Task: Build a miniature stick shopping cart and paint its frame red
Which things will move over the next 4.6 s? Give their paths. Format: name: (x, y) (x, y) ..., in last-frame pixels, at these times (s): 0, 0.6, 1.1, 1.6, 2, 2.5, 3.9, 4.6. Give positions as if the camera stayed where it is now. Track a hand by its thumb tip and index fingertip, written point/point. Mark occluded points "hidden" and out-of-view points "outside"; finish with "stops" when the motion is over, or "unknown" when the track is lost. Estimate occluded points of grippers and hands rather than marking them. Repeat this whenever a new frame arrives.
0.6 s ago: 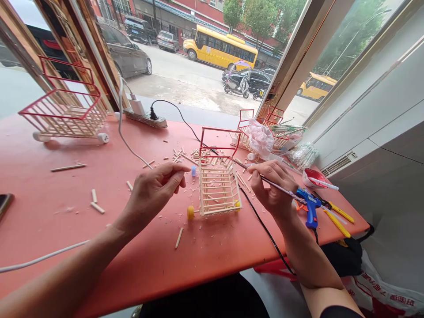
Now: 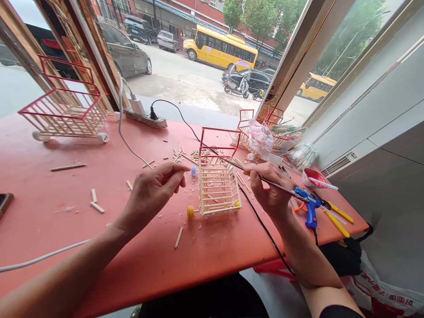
thin dark paintbrush: (264, 178) (271, 178) (270, 178) (269, 179) (274, 178) (271, 175) (243, 185) (254, 185)
right hand: (251, 171)/(243, 174) (257, 168)/(248, 172) (255, 169)/(247, 173) (255, 169)/(246, 173) (259, 168)/(251, 172) (259, 166)/(251, 171) (234, 181)/(226, 179) (243, 176)/(234, 178)

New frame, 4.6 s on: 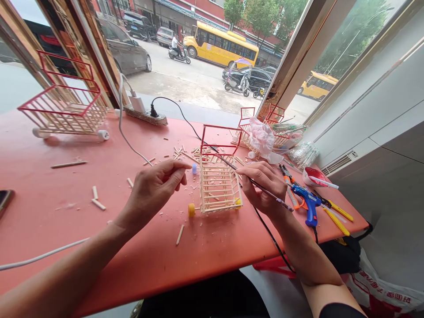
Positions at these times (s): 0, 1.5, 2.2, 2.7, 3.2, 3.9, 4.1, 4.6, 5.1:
thin dark paintbrush: (255, 183) (264, 180) (263, 180) (273, 175) (292, 173) (291, 174) (296, 166) (285, 159) (285, 161)
right hand: (244, 174)/(235, 176) (253, 170)/(244, 174) (253, 170)/(244, 174) (262, 166)/(253, 172) (277, 163)/(266, 169) (274, 165)/(264, 174) (283, 158)/(270, 167) (275, 152)/(265, 159) (274, 152)/(265, 159)

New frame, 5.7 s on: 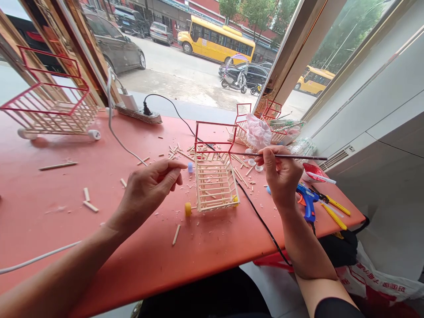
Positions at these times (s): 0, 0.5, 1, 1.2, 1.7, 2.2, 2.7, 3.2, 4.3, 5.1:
thin dark paintbrush: (278, 155) (287, 157) (288, 156) (286, 156) (266, 167) (241, 174) (240, 175) (240, 175) (251, 172) (247, 166)
right hand: (267, 149)/(259, 157) (274, 148)/(265, 158) (276, 147)/(267, 158) (275, 148)/(265, 160) (254, 162)/(247, 165) (231, 173)/(222, 170) (230, 174)/(221, 171) (232, 174)/(221, 171) (244, 167)/(234, 172) (242, 160)/(233, 167)

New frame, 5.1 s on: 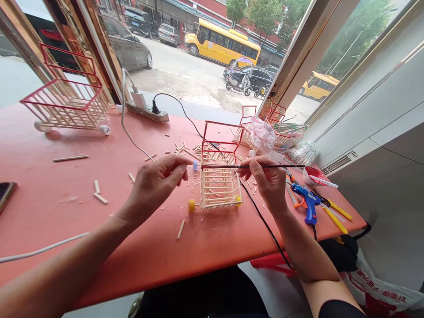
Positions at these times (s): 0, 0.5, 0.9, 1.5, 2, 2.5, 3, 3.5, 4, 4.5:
thin dark paintbrush: (252, 166) (249, 164) (259, 168) (303, 185) (358, 216) (401, 220) (349, 177) (346, 180) (360, 182) (350, 165)
right hand: (248, 160)/(239, 166) (245, 159)/(237, 164) (260, 155)/(252, 169) (299, 172)/(294, 187) (348, 203)/(349, 212) (391, 205)/(385, 213) (342, 174)/(332, 178) (339, 175)/(330, 179) (349, 179)/(339, 180) (350, 157)/(340, 162)

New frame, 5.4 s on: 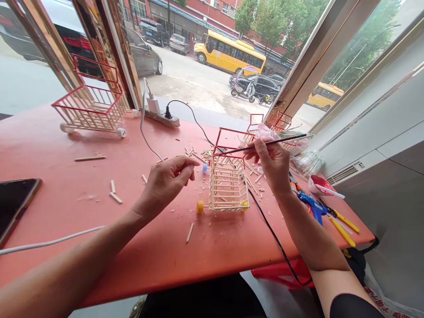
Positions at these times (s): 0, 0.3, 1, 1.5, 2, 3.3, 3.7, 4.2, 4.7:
right hand: (254, 136)/(247, 148) (250, 135)/(245, 145) (246, 134)/(242, 149) (247, 136)/(242, 150) (250, 137)/(244, 148) (248, 140)/(243, 152) (249, 142)/(243, 156) (250, 143)/(246, 157) (247, 146)/(246, 160)

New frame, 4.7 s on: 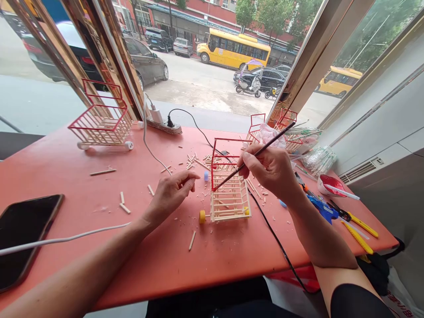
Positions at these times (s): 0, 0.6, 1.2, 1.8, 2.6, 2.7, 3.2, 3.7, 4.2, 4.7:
right hand: (241, 155)/(241, 169) (241, 162)/(240, 175) (240, 158)/(238, 171) (240, 160)/(239, 173) (243, 151)/(241, 165) (244, 148)/(240, 161) (242, 146)/(240, 162) (237, 151)/(236, 162) stops

